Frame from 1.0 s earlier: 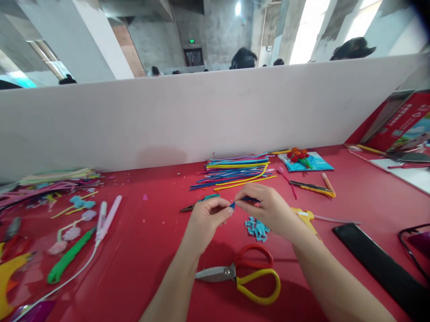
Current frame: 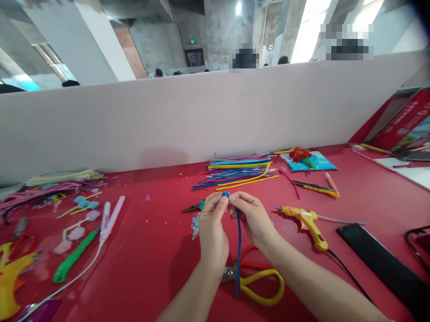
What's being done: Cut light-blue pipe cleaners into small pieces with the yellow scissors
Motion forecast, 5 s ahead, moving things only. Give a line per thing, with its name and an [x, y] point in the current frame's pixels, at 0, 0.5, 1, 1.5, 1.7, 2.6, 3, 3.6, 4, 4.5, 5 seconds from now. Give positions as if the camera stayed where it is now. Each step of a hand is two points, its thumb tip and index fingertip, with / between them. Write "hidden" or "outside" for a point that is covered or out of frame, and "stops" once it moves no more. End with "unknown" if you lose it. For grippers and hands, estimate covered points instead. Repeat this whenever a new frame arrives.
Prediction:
dark blue pipe cleaner: [239, 234] [285, 246] [285, 245] [283, 248] [237, 208] [295, 266] [230, 208] [232, 206] [235, 203] [231, 201] [243, 223]
left hand: [227, 201]/[228, 201] [233, 213]/[236, 220] [236, 212]/[238, 214] [233, 215]/[234, 220] [232, 211]/[232, 216] [226, 208]/[227, 213] [229, 206]/[229, 214] [229, 204]/[230, 214] [230, 203]/[230, 212] [227, 203]/[227, 210] [237, 222]/[238, 230]
right hand: [233, 199]/[232, 206] [247, 218]/[248, 222] [247, 212]/[248, 218] [244, 215]/[244, 221] [244, 210]/[240, 213] [240, 211]/[237, 210] [238, 212]/[237, 213] [238, 210]/[241, 214] [239, 207]/[237, 209] [242, 208]/[241, 212] [251, 220]/[247, 225]

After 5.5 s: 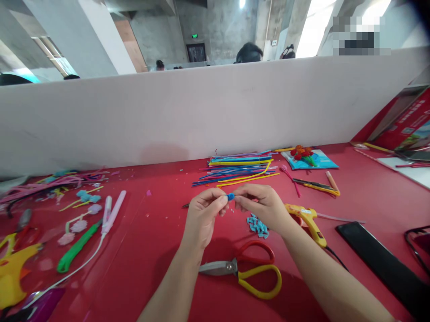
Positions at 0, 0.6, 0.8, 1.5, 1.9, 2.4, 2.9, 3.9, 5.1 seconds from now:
dark blue pipe cleaner: [232, 197] [292, 201] [237, 214] [228, 193] [290, 200] [246, 200] [229, 193] [227, 193] [225, 195]
left hand: [226, 200]/[226, 203] [226, 206]/[227, 213] [231, 214]/[232, 220] [223, 197]/[224, 202] [229, 208]/[230, 215] [227, 202]/[229, 204] [226, 199]/[227, 203] [222, 196]/[223, 201] [221, 197]/[223, 205]
right hand: [239, 199]/[234, 203] [245, 208]/[245, 215] [247, 211]/[242, 215] [234, 201]/[230, 203] [242, 208]/[242, 213] [237, 201]/[235, 208] [237, 207]/[235, 210] [232, 201]/[231, 207] [232, 209]/[231, 212]

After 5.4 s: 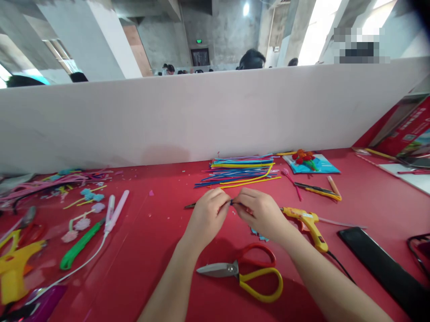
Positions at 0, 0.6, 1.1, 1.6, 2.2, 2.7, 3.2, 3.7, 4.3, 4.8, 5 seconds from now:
dark blue pipe cleaner: [232, 202] [240, 198] [245, 200] [235, 205] [236, 202] [237, 207] [238, 207] [237, 206] [250, 195] [238, 194] [242, 194]
left hand: [228, 203]/[232, 208] [227, 200]/[226, 196] [232, 207]/[232, 205] [222, 195]/[221, 195] [225, 195]/[225, 196] [228, 198]/[228, 199] [229, 198]/[229, 199] [232, 200]/[231, 201] [245, 215]/[246, 217] [243, 207]/[243, 209] [243, 207]/[244, 207]
right hand: [239, 206]/[236, 210] [245, 204]/[238, 204] [250, 191]/[242, 193] [244, 202]/[238, 199] [247, 198]/[237, 199] [242, 202]/[234, 203] [241, 201]/[237, 204] [243, 204]/[237, 189] [261, 182]/[260, 184] [248, 197]/[244, 194] [246, 203]/[244, 204]

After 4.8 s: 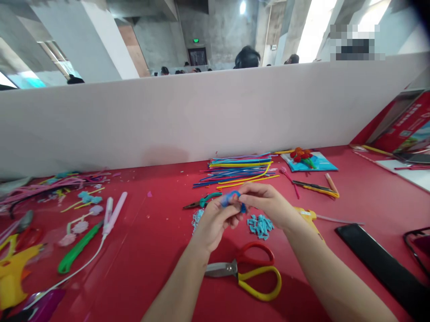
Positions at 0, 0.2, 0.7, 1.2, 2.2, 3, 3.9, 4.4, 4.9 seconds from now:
dark blue pipe cleaner: [234, 194] [238, 194] [246, 186] [249, 179] [235, 193] [204, 211] [237, 235] [231, 237] [231, 226]
left hand: [240, 206]/[240, 208] [240, 206]/[241, 207] [235, 202]/[232, 204] [226, 196]/[225, 200] [217, 193]/[219, 188] [200, 190]/[204, 189] [230, 204]/[234, 213] [225, 209]/[229, 216] [225, 207]/[229, 211]
right hand: [245, 196]/[240, 193] [243, 202]/[241, 203] [243, 194]/[246, 201] [245, 191]/[246, 198] [246, 203]/[239, 204] unknown

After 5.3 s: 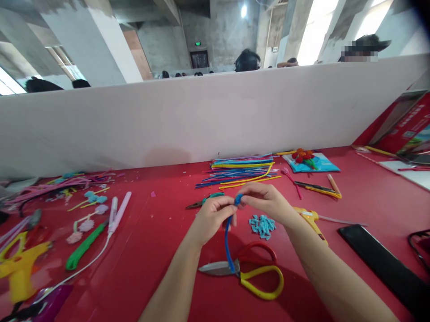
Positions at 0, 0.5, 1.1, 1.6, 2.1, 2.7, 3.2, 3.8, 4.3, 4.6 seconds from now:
dark blue pipe cleaner: [227, 234] [238, 200] [238, 201] [220, 231] [222, 233] [233, 199] [236, 196] [219, 223] [226, 237] [230, 225]
left hand: [236, 208]/[243, 209] [237, 203]/[241, 213] [237, 205]/[238, 218] [235, 203]/[236, 212] [233, 198]/[238, 205] [233, 202]/[238, 211] [235, 201]/[240, 206] [231, 199]/[233, 209] [236, 202]/[240, 211] [240, 201]/[246, 207]
right hand: [244, 200]/[239, 202] [244, 196]/[244, 199] [242, 199]/[242, 201] [240, 200]/[241, 203] [241, 199]/[235, 194] [238, 204]/[232, 195] [241, 196]/[235, 193] [237, 200]/[236, 200] [241, 199]/[242, 202] [242, 194]/[244, 201]

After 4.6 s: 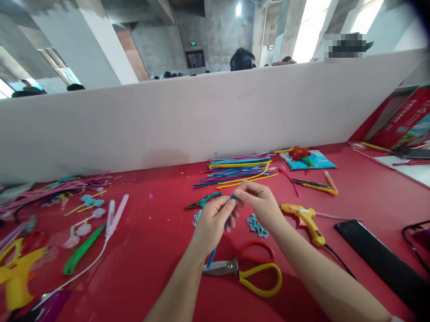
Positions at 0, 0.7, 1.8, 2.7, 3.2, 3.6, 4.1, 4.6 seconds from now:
dark blue pipe cleaner: [226, 225] [218, 244] [232, 194] [225, 253] [227, 281] [223, 272] [225, 272] [225, 254]
left hand: [235, 201]/[242, 207] [230, 199]/[232, 212] [231, 200]/[236, 198] [235, 231]/[242, 239] [238, 242]/[245, 252] [236, 238]/[243, 247] [235, 238]/[241, 249] [225, 230]/[231, 231]
right hand: [237, 194]/[240, 200] [237, 200]/[227, 193] [240, 194]/[231, 186] [240, 221]/[234, 217] [245, 238]/[243, 240] [244, 236]/[239, 233] [240, 234]/[238, 235] [237, 232]/[235, 233]

